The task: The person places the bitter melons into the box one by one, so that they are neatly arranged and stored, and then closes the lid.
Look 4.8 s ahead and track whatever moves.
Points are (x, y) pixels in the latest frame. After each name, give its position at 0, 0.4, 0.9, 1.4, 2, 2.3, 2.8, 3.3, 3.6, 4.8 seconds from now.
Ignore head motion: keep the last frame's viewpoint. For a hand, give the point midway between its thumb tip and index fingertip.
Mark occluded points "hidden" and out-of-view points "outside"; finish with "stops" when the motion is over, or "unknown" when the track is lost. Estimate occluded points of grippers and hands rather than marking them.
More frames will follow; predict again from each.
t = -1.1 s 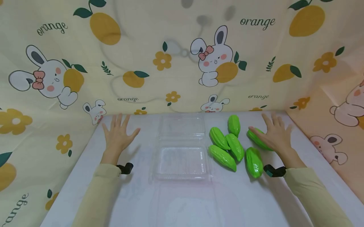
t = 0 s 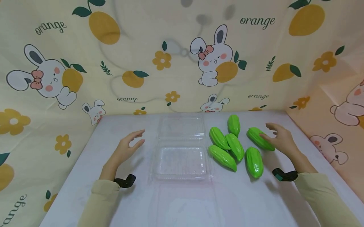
green bitter melon: (260, 139) (260, 139) (260, 139) (260, 139) (260, 137) (259, 137) (256, 137) (253, 137) (251, 137) (240, 140)
left hand: (148, 135) (152, 145) (156, 151) (158, 154) (160, 155) stops
right hand: (266, 129) (266, 132) (267, 136) (266, 137) (267, 135) (266, 135) (263, 134) (260, 135) (258, 135) (247, 137)

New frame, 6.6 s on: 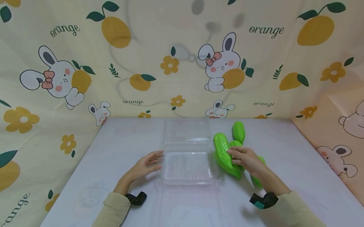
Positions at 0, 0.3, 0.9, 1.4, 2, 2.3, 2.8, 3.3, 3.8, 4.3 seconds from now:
green bitter melon: (224, 152) (220, 152) (209, 153) (199, 154) (190, 158) (187, 159) (182, 159) (179, 160) (173, 162) (171, 163)
right hand: (232, 149) (228, 150) (218, 152) (207, 153) (198, 158) (194, 159) (189, 159) (186, 160) (180, 162) (177, 165)

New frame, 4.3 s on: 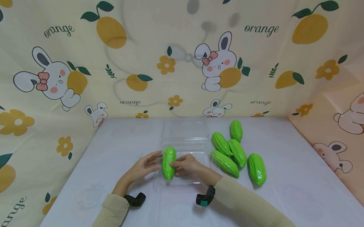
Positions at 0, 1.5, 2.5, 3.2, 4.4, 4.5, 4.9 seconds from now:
right hand: (175, 165) (185, 160) (202, 155) (219, 151) (251, 149) (254, 149) (262, 148)

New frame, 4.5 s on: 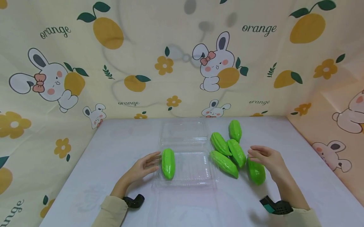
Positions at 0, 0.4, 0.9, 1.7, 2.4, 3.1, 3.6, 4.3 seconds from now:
green bitter melon: (256, 170) (256, 170) (256, 170) (256, 170) (255, 169) (255, 168) (255, 165) (252, 162)
right hand: (252, 149) (261, 148) (264, 150) (266, 159) (261, 160) (261, 158) (261, 156) (258, 153)

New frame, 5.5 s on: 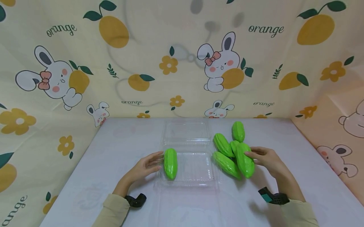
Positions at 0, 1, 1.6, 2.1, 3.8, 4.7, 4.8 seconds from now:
green bitter melon: (245, 160) (235, 158) (228, 158) (222, 157) (203, 160) (195, 161) (194, 162)
right hand: (250, 150) (239, 148) (233, 147) (227, 147) (207, 149) (200, 151) (198, 151)

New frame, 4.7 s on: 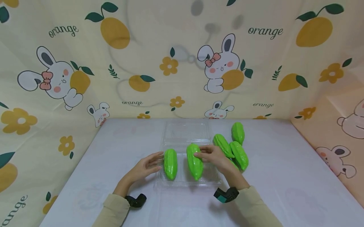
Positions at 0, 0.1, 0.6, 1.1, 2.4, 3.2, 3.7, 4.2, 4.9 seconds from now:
green bitter melon: (195, 161) (193, 162) (188, 162) (185, 163) stops
right hand: (200, 151) (198, 151) (193, 151) (190, 153) (191, 157) (194, 157) (197, 158) (201, 159) (211, 159)

